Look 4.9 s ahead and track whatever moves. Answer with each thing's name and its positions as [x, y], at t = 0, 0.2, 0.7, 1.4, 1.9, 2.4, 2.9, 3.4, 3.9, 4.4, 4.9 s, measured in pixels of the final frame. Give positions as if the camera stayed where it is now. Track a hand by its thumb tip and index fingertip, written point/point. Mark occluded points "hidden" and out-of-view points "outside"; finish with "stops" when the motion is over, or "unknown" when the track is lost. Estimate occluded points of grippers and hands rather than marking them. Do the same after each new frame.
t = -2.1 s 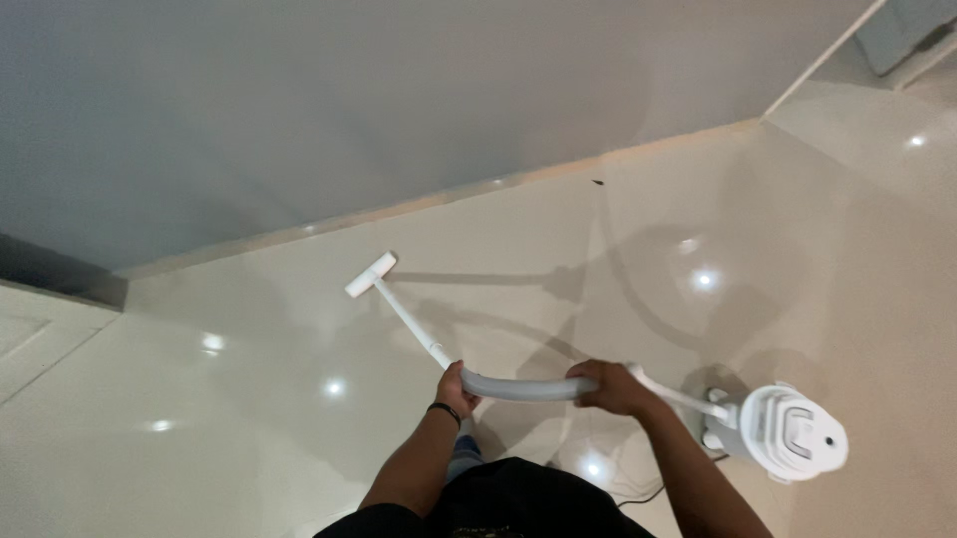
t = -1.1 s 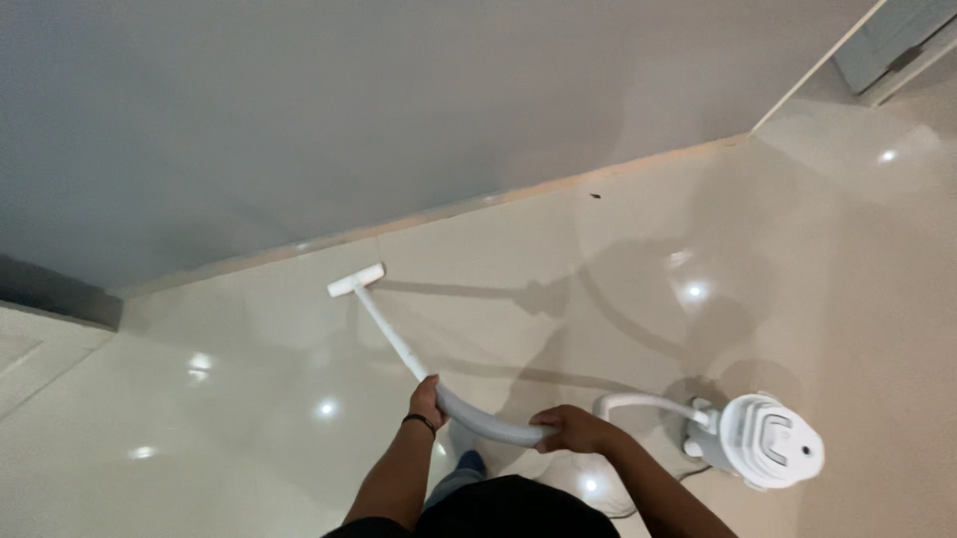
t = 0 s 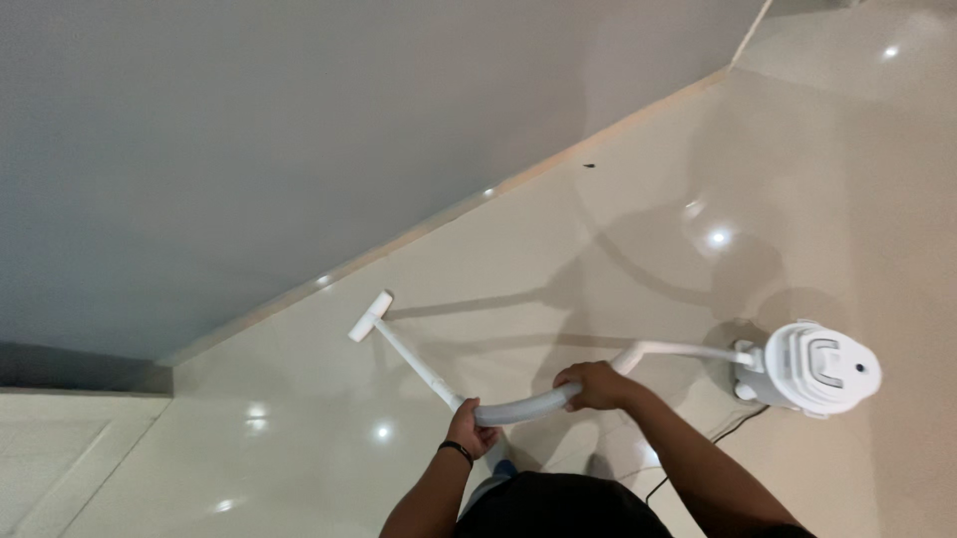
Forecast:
white vacuum wand with floor nozzle and hose: [423, 371] [388, 355] [396, 303] [485, 363] [500, 387] [414, 320] [437, 243] [495, 242] [556, 314] [493, 265] [452, 235]
left hand: [477, 392]/[488, 409] [443, 379]/[455, 392] [441, 334]/[448, 344] [530, 377]/[532, 392] [548, 400]/[550, 418] [454, 346]/[460, 357] [461, 280]/[466, 287] [518, 278]/[517, 284] [607, 359]/[603, 386] [534, 300]/[539, 322] [481, 269]/[488, 280]
right hand: [570, 413]/[557, 389] [509, 405]/[507, 388] [496, 373]/[501, 360] [674, 446]/[658, 417] [690, 463]/[673, 436] [524, 397]/[525, 380] [492, 322]/[501, 311] [572, 341]/[573, 327] [738, 393]/[731, 370] [605, 330]/[605, 314] [507, 301]/[517, 296]

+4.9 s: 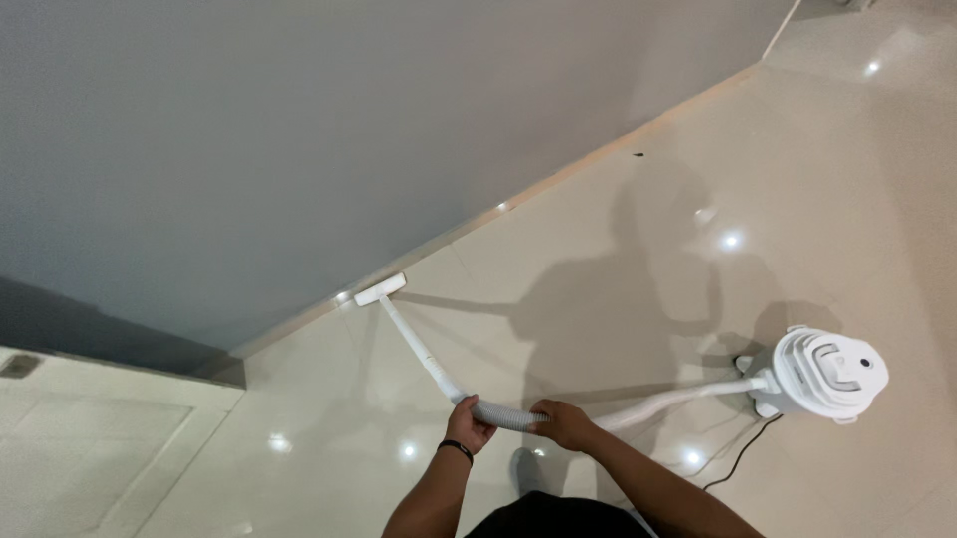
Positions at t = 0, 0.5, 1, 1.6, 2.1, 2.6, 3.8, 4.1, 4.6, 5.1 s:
white vacuum wand with floor nozzle and hose: [426, 359] [441, 355] [527, 444] [496, 435] [433, 366] [490, 341] [566, 402] [503, 382] [466, 373] [528, 416]
left hand: [475, 390]/[482, 397] [482, 389]/[483, 390] [586, 467]/[586, 485] [545, 456]/[546, 465] [473, 404]/[478, 411] [524, 386]/[516, 390] [622, 417]/[635, 432] [562, 401]/[574, 414] [530, 401]/[537, 407] [579, 435]/[584, 444]
right hand: [531, 430]/[535, 415] [549, 451]/[550, 435] outside outside/[675, 514] [546, 454]/[547, 433] [620, 453]/[610, 432] [824, 421]/[786, 395] [680, 423]/[656, 399] [617, 425]/[601, 409] [775, 436]/[739, 420]

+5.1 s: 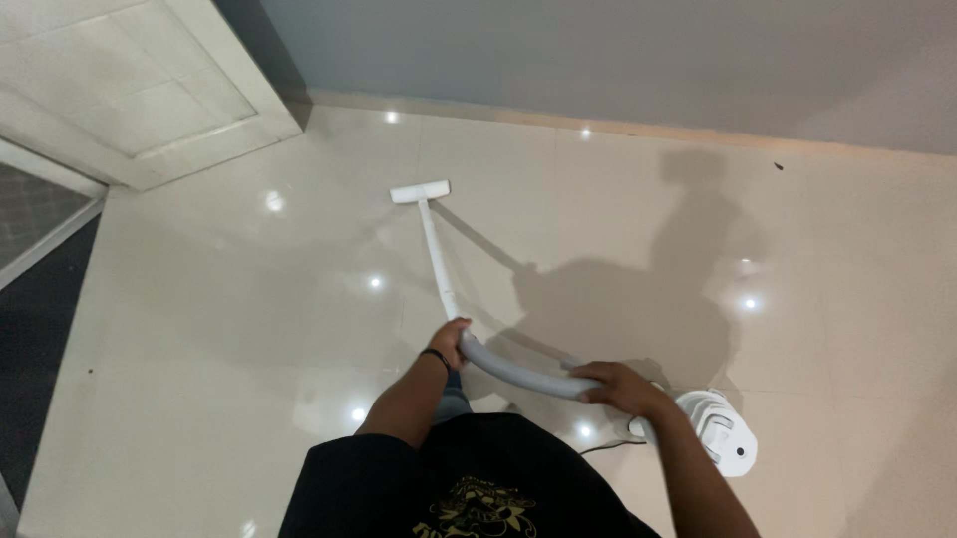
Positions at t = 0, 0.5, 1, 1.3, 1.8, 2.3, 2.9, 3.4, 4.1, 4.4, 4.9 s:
white vacuum wand with floor nozzle and hose: [440, 272] [475, 311] [412, 232] [379, 214] [396, 227] [451, 309] [401, 279] [333, 231] [446, 330] [495, 405] [465, 373]
left hand: [470, 316]/[471, 327] [522, 350]/[530, 366] [468, 288]/[475, 296] [432, 271]/[441, 277] [422, 279]/[424, 284] [466, 343]/[466, 348] [421, 313]/[422, 317] [355, 277]/[358, 283] [438, 366]/[437, 371] [514, 437]/[513, 440] [479, 401]/[478, 406]
right hand: [581, 398]/[572, 376] [662, 369]/[652, 350] [518, 302]/[517, 287] [468, 295]/[470, 286] [462, 344]/[467, 328] [600, 466]/[591, 433] [552, 395]/[541, 374] [428, 357]/[433, 329] [592, 531]/[571, 490] outside outside/[639, 505]

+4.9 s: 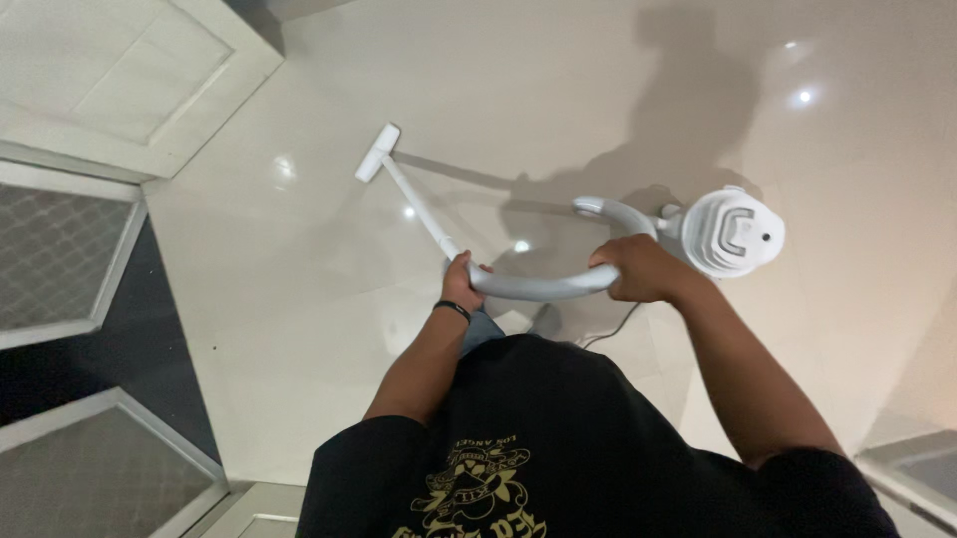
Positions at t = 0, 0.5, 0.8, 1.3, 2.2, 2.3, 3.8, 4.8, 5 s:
white vacuum wand with floor nozzle and hose: [428, 220] [324, 155] [313, 154] [359, 194] [438, 247] [414, 241] [448, 265] [304, 228] [286, 225]
left hand: [466, 251]/[471, 258] [395, 195]/[399, 200] [389, 197]/[396, 202] [410, 218]/[414, 224] [491, 267]/[506, 277] [458, 258]/[475, 268] [511, 277]/[526, 294] [389, 222]/[401, 226] [370, 224]/[382, 227]
right hand: [616, 292]/[595, 273] [462, 226]/[451, 210] [433, 237]/[431, 211] [522, 289]/[513, 265] [639, 251]/[620, 231] [597, 242]/[577, 225] [650, 304]/[633, 283] [441, 251]/[435, 227] [411, 246]/[407, 220]

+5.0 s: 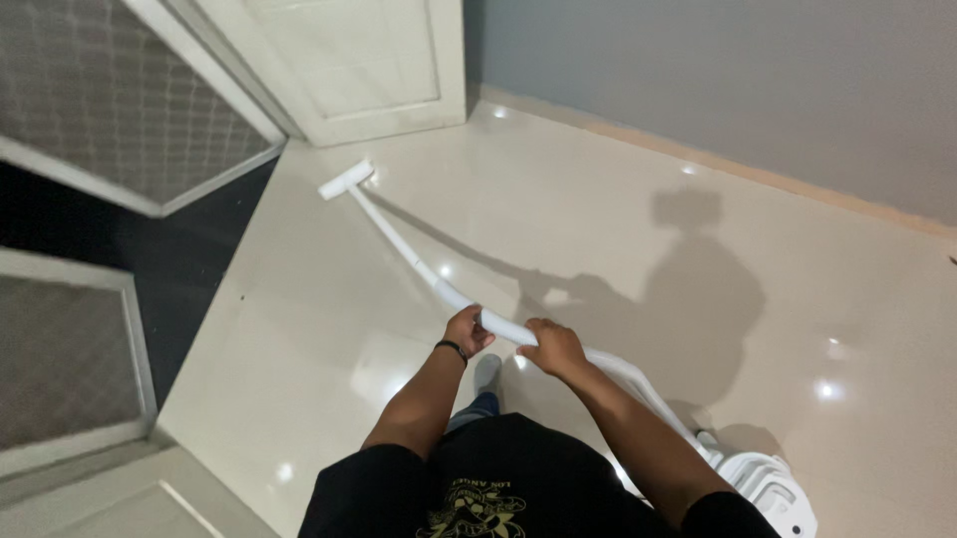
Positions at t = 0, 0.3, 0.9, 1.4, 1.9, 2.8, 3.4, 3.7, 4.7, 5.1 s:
white vacuum wand with floor nozzle and hose: [420, 266] [421, 262] [526, 310] [468, 289] [377, 258] [452, 273] [474, 263] [419, 254] [392, 247] [473, 261]
left hand: [479, 303]/[484, 310] [485, 302]/[490, 310] [599, 328]/[606, 339] [529, 305]/[540, 316] [442, 287]/[454, 298] [512, 293]/[522, 305] [531, 282]/[540, 291] [481, 276]/[490, 285] [452, 275]/[460, 286] [537, 280]/[545, 297]
right hand: [518, 353]/[526, 328] [530, 356]/[535, 328] [721, 394]/[709, 358] [611, 353]/[600, 322] [500, 329]/[495, 311] [627, 327]/[609, 301] [631, 309]/[611, 281] [557, 298]/[540, 272] [529, 305]/[512, 283] [654, 287]/[630, 267]

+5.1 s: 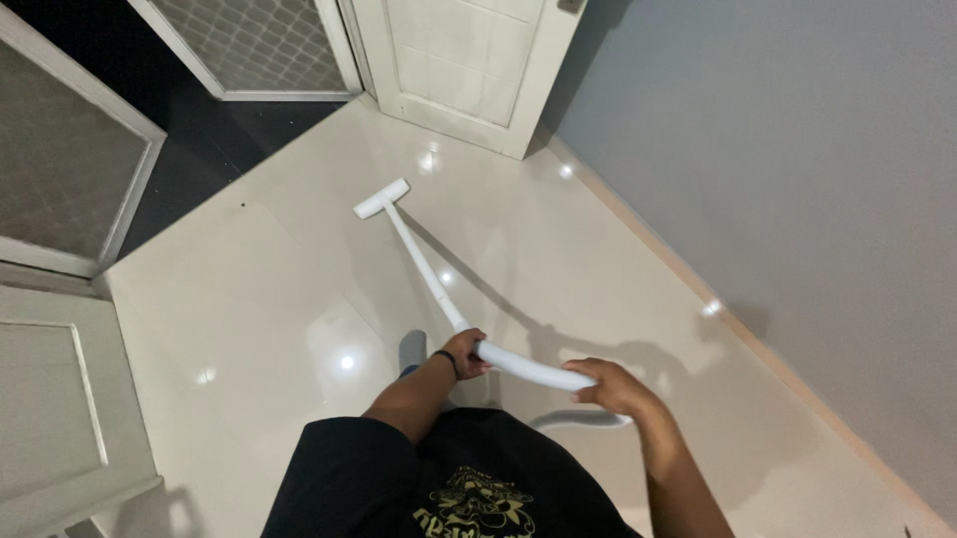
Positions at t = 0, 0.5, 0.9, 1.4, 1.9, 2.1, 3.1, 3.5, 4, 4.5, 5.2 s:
white vacuum wand with floor nozzle and hose: [434, 284] [449, 296] [396, 251] [335, 217] [356, 260] [391, 296] [351, 278] [306, 250] [330, 300] [426, 369] [334, 323]
left hand: [485, 332]/[486, 352] [501, 342]/[506, 361] [448, 299]/[457, 313] [383, 269]/[392, 280] [408, 307]/[408, 319] [448, 336]/[446, 347] [392, 309]/[396, 317] [349, 289]/[352, 297] [364, 329]/[368, 336] [484, 399]/[490, 411] [375, 346]/[385, 355]
right hand: [572, 399]/[563, 368] [599, 395]/[590, 364] [506, 344]/[500, 316] [424, 317]/[423, 290] [462, 374]/[455, 344] [515, 419]/[504, 386] [478, 381]/[468, 351] [394, 356]/[390, 330] [456, 420]/[443, 392] [618, 475]/[609, 440] [482, 414]/[474, 384]

